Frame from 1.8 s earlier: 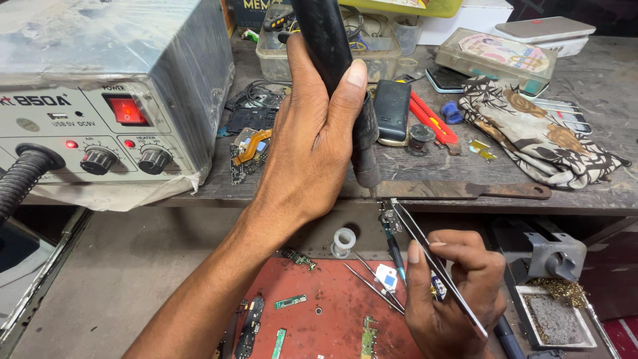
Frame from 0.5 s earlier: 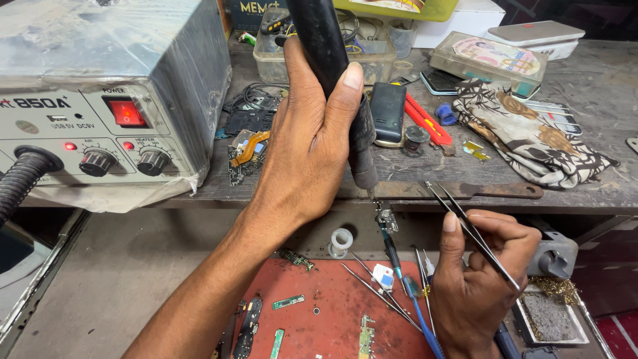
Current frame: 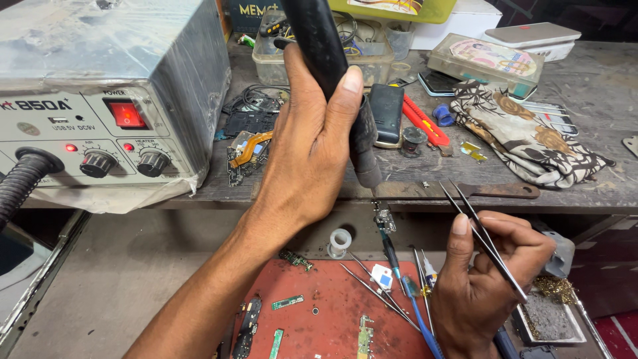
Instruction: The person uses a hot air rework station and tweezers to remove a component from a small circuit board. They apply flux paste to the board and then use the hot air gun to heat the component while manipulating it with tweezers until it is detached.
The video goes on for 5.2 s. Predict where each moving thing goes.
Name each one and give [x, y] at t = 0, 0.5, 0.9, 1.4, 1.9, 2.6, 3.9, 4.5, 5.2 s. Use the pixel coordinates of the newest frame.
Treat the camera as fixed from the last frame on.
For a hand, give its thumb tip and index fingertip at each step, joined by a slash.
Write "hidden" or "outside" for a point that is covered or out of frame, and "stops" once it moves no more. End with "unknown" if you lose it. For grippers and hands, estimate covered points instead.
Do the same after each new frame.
black hot air gun: [333, 70] [326, 67] [306, 72] [201, 132] [149, 209] [227, 112] [332, 70] [345, 74] [359, 84]
long metal tweezers: [484, 240] [487, 237] [489, 238] [492, 240] [476, 241] [494, 240] [514, 234] [508, 232] [498, 228]
left hand: [347, 80]/[325, 53] [343, 69]/[327, 46] [329, 82]/[305, 53] [244, 145]/[256, 134] [183, 208]/[210, 196] [267, 132]/[261, 118] [349, 62]/[323, 20] [361, 67]/[340, 45] [377, 77]/[351, 53]
right hand: [459, 220]/[493, 227] [474, 223]/[486, 214] [477, 219]/[471, 211] [479, 225]/[472, 214] [465, 224]/[458, 215] [467, 219]/[497, 225] [498, 217]/[508, 220] [498, 222]/[509, 223] [491, 223]/[492, 222]

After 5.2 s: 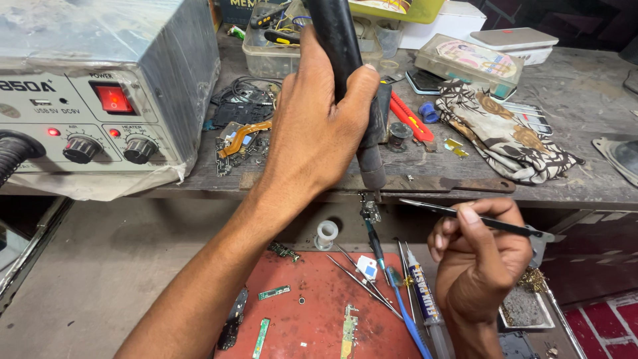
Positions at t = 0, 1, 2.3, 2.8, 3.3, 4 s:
black hot air gun: [348, 74] [355, 79] stops
long metal tweezers: [477, 218] [465, 204] [455, 208] stops
left hand: [366, 67]/[341, 43] [376, 80]/[347, 58] [373, 82]/[346, 62] [373, 80]/[343, 62] [376, 84]/[350, 62] [377, 84]/[351, 66]
right hand: [470, 213]/[472, 213] [460, 201]/[454, 199] [447, 209]/[446, 203] stops

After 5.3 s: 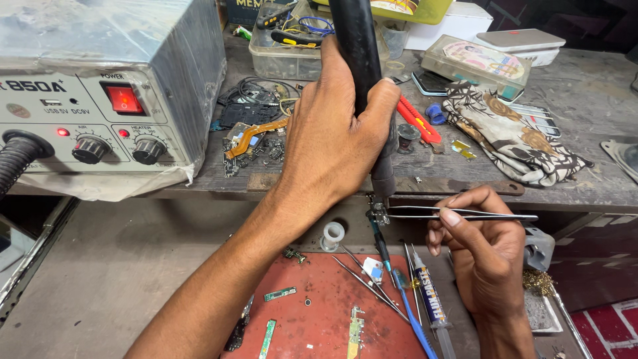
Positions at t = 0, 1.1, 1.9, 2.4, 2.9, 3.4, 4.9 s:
black hot air gun: [366, 80] [364, 78] [363, 78] [364, 77] [358, 70] [325, 53] [339, 60]
left hand: [385, 80]/[356, 65] [383, 78]/[354, 63] [383, 78]/[355, 59] [383, 81]/[356, 60] [376, 70]/[347, 45] [337, 44]/[314, 11] [356, 55]/[334, 23]

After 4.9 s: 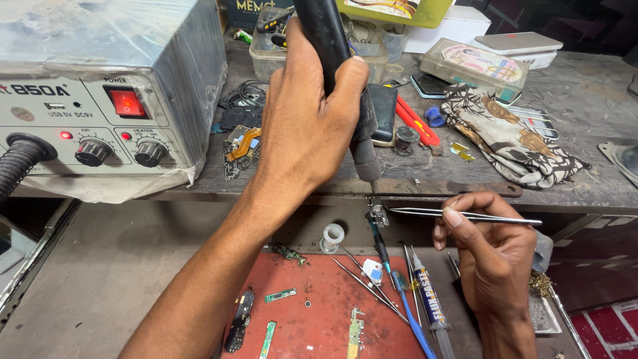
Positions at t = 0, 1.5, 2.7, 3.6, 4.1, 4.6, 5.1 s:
black hot air gun: [338, 65] [325, 58] [324, 59] [328, 61] [339, 68] [341, 72] [316, 60]
long metal tweezers: [466, 216] [486, 212] [487, 210] [476, 220] [471, 225] [463, 223] [452, 224]
left hand: [355, 59]/[333, 29] [338, 48]/[317, 18] [337, 49]/[317, 13] [343, 48]/[320, 16] [356, 60]/[333, 25] [360, 65]/[334, 41] [332, 53]/[310, 33]
right hand: [451, 217]/[452, 209] [466, 206]/[474, 198] [465, 203]/[473, 197] [461, 216]/[465, 209] [455, 224]/[459, 221] [443, 225]/[449, 219] [435, 224]/[439, 217]

